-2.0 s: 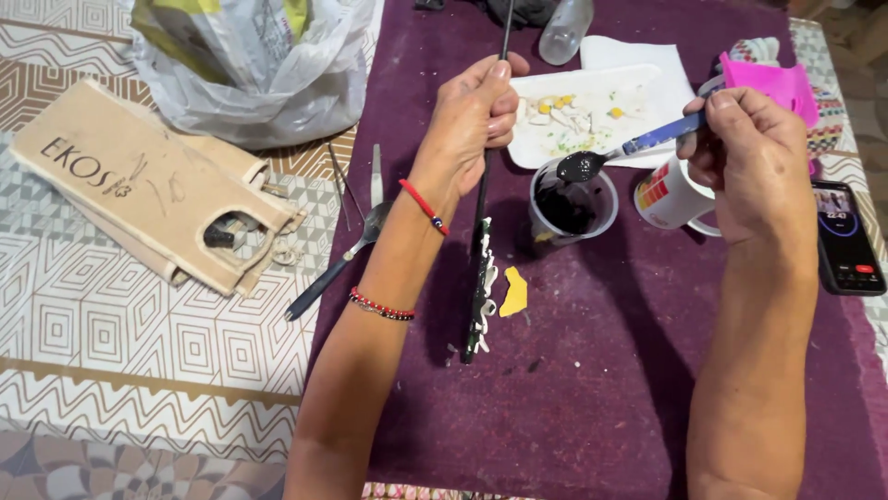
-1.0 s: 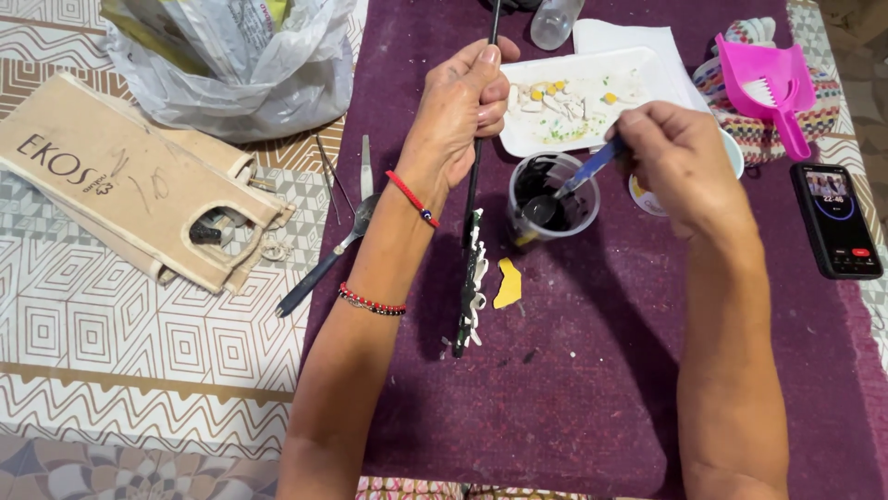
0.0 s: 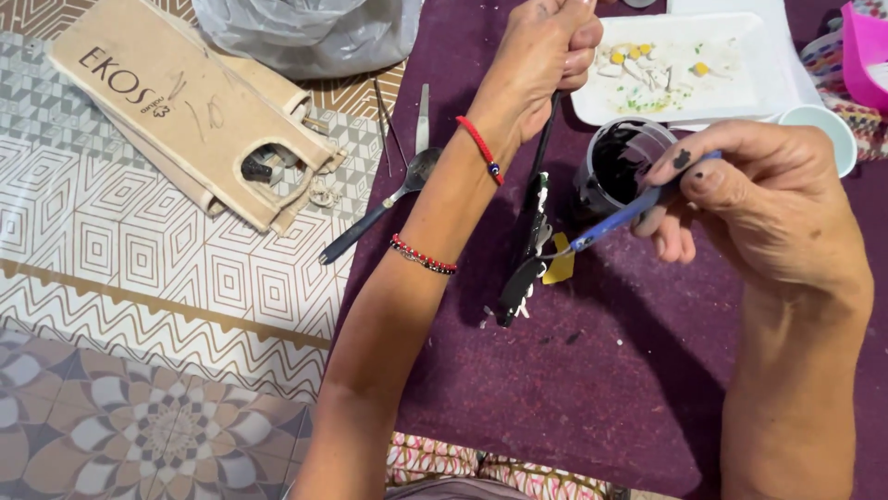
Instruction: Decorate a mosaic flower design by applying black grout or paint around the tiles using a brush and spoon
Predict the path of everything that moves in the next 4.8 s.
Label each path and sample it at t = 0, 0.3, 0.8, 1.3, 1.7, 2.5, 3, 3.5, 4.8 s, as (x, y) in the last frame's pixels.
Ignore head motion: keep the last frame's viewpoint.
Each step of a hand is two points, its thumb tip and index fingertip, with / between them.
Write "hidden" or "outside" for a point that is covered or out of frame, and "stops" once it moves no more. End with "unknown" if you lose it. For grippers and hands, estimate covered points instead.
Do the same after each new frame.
paint-coated spoon with blue handle: (599, 231) (611, 220) (596, 232) (603, 237) (606, 233) (609, 241) (606, 241) (618, 224) (587, 252)
left hand: outside/(577, 22) (593, 14)/(569, 31) (588, 35)/(565, 36) (586, 30)/(569, 37) (590, 31)/(567, 34) (587, 26)/(566, 37) (584, 31)/(565, 36) (586, 33)/(566, 38) (582, 33)/(575, 39)
right hand: (692, 179)/(656, 174) (685, 175)/(663, 165) (661, 195)/(643, 184) (672, 214)/(656, 193) (675, 211)/(659, 190) (683, 220)/(660, 199) (669, 216)/(652, 198) (687, 196)/(665, 181) (622, 225)/(617, 218)

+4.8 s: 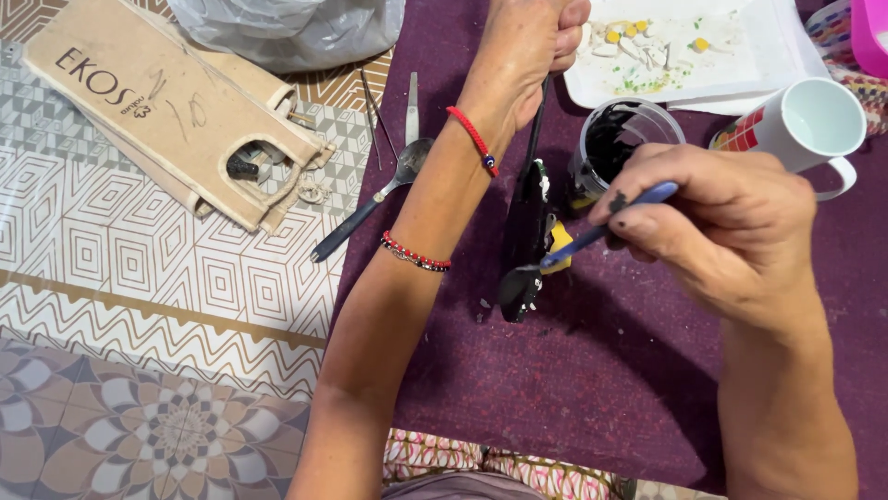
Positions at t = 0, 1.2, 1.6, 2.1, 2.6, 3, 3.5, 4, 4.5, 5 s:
daisy mosaic disc on a black rod: (526, 236) (524, 235) (523, 235) (522, 235) (526, 235) (524, 235) (535, 240) (515, 235) (529, 219) (524, 211)
paint-coated spoon with blue handle: (579, 243) (573, 243) (572, 246) (615, 221) (588, 262) (629, 242) (797, 142) (808, 200) (805, 138) (739, 156)
left hand: (574, 9)/(566, 17) (558, 8)/(552, 6) (560, 9)/(550, 8) (563, 11)/(550, 9) (561, 9)/(552, 7) (560, 11)/(550, 8) outside/(566, 3) outside outside (499, 3)/outside
right hand: (614, 213)/(609, 206) (610, 197)/(598, 191) (607, 205)/(595, 203) (675, 152)/(658, 159) (615, 218)/(614, 215) (689, 190)/(669, 172) outside outside outside outside/(831, 92)

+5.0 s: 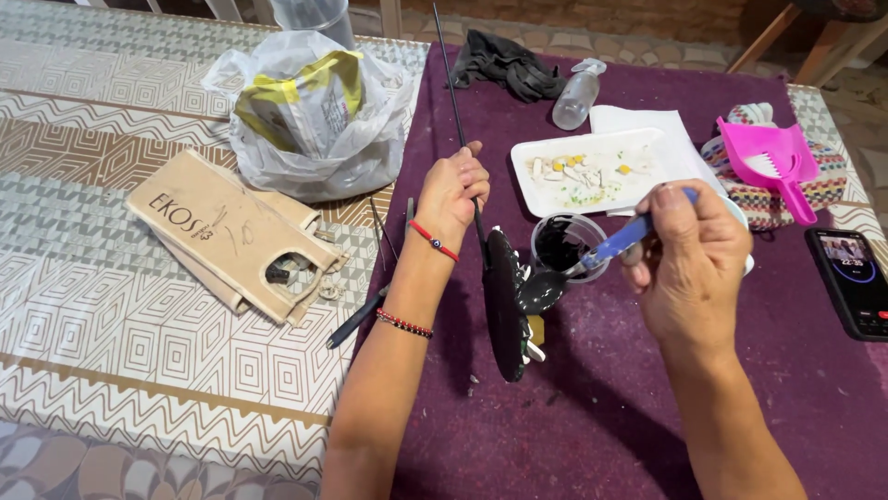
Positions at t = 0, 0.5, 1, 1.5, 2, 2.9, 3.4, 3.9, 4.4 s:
paint-coated spoon with blue handle: (608, 250) (610, 245) (607, 259) (619, 258) (629, 267) (573, 256) (613, 223) (610, 259) (613, 283)
right hand: (663, 189)/(648, 212) (678, 192)/(666, 212) (666, 200)/(658, 223) (680, 193)/(668, 217) (696, 194)/(681, 220) (580, 235)/(581, 233) (660, 172)/(645, 192) (680, 229)/(672, 219) (691, 263)/(682, 243)

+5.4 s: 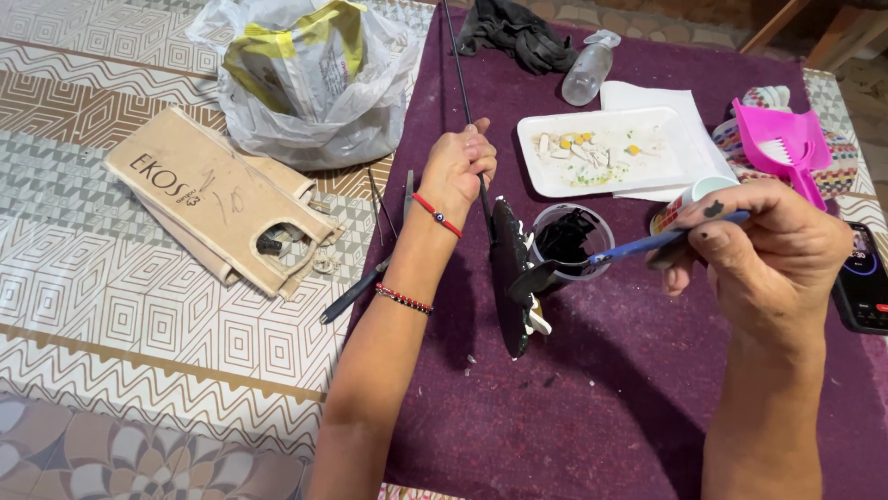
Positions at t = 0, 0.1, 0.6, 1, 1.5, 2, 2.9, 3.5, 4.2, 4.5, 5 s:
paint-coated spoon with blue handle: (624, 250) (624, 247) (620, 253) (625, 264) (626, 267) (629, 266) (626, 269) (632, 229) (639, 261) (629, 285) (644, 307)
right hand: (703, 233)/(696, 213) (704, 226)/(699, 206) (704, 233)/(691, 215) (706, 247)/(694, 227) (705, 251)/(695, 232) (712, 249)/(702, 226) (698, 245)/(690, 226) (710, 204)/(704, 192) (724, 235)/(716, 221) (707, 263)/(698, 247) (742, 309)/(728, 288)

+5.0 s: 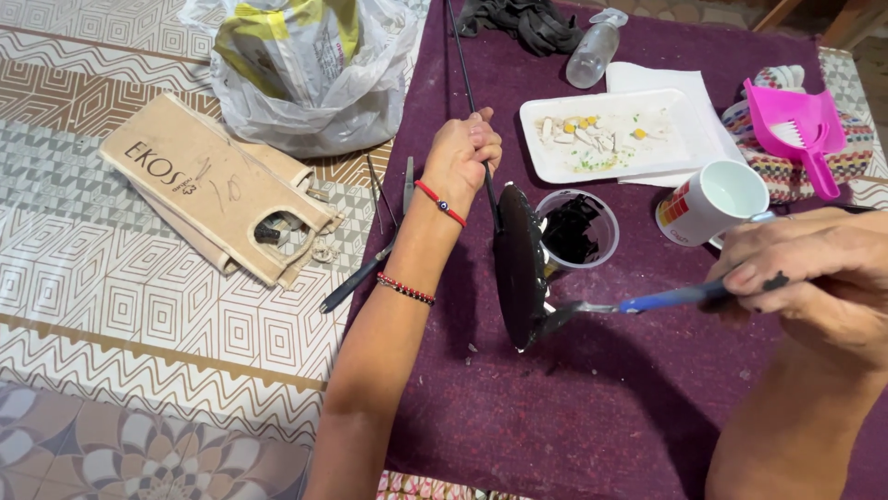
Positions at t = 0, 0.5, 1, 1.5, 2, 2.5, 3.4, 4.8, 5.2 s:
daisy mosaic disc on a black rod: (520, 264) (545, 276) (528, 249) (529, 239) (537, 238) (530, 241) stops
paint-coated spoon with blue handle: (652, 301) (790, 256) (764, 351) (672, 386) (628, 393) (615, 391) (633, 395) stops
left hand: (485, 118)/(487, 112) (503, 120)/(504, 114) (481, 110)/(486, 103) (481, 105)/(481, 97) (484, 101)/(481, 95) (482, 104)/(477, 98) (476, 107)/(475, 99) stops
right hand: (756, 304)/(742, 282) outside (862, 412)/(862, 398) (754, 468)/(731, 442) (665, 440)/(628, 427) (688, 467)/(688, 459) (692, 468)/(703, 457) (692, 458)/(699, 453) (693, 457)/(701, 447)

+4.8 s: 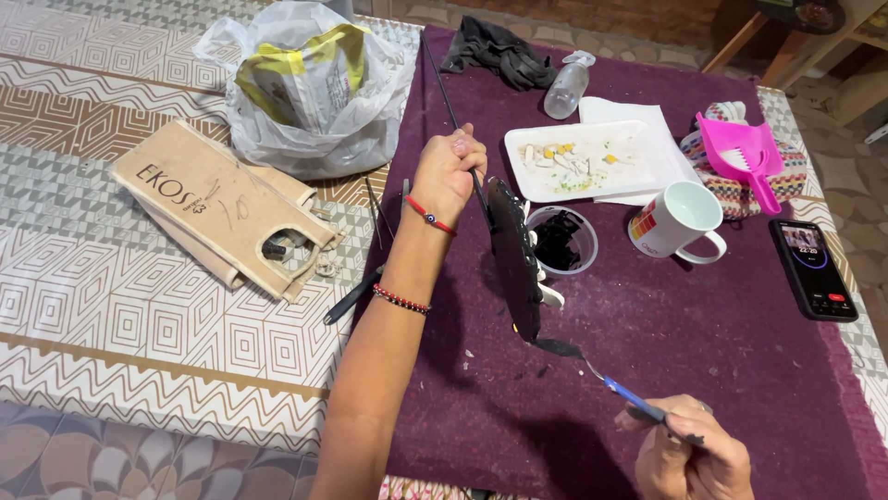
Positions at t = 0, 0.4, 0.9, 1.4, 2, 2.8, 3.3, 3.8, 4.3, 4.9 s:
daisy mosaic disc on a black rod: (515, 258) (515, 257) (515, 259) (512, 262) (481, 285) (491, 335) (492, 336) (490, 324) (548, 306) (524, 290)
paint-coated spoon with blue handle: (619, 390) (617, 384) (619, 380) (620, 371) (706, 373) (681, 316) (583, 260) hidden hidden hidden
clear plastic cup of black grout: (561, 242) (561, 242) (561, 242) (561, 242) (561, 242) (561, 242) (561, 242) (555, 243) (631, 223) (620, 221)
left hand: (464, 135)/(464, 127) (464, 135)/(463, 128) (462, 136)/(463, 129) (466, 137)/(468, 129) (482, 122)/(485, 118) (472, 127)/(475, 156) (449, 125)/(459, 148) (426, 126)/(440, 145) (408, 144)/(436, 185) (324, 228)/(367, 256)
right hand: (674, 430)/(680, 425) (675, 429)/(681, 419) (675, 411)/(686, 412) (673, 401)/(686, 395) (777, 410)/(788, 398) (729, 342)/(733, 342) (606, 260)/(617, 251) (530, 286)/(597, 204) (584, 251)/(672, 204) (578, 259)/(662, 209)

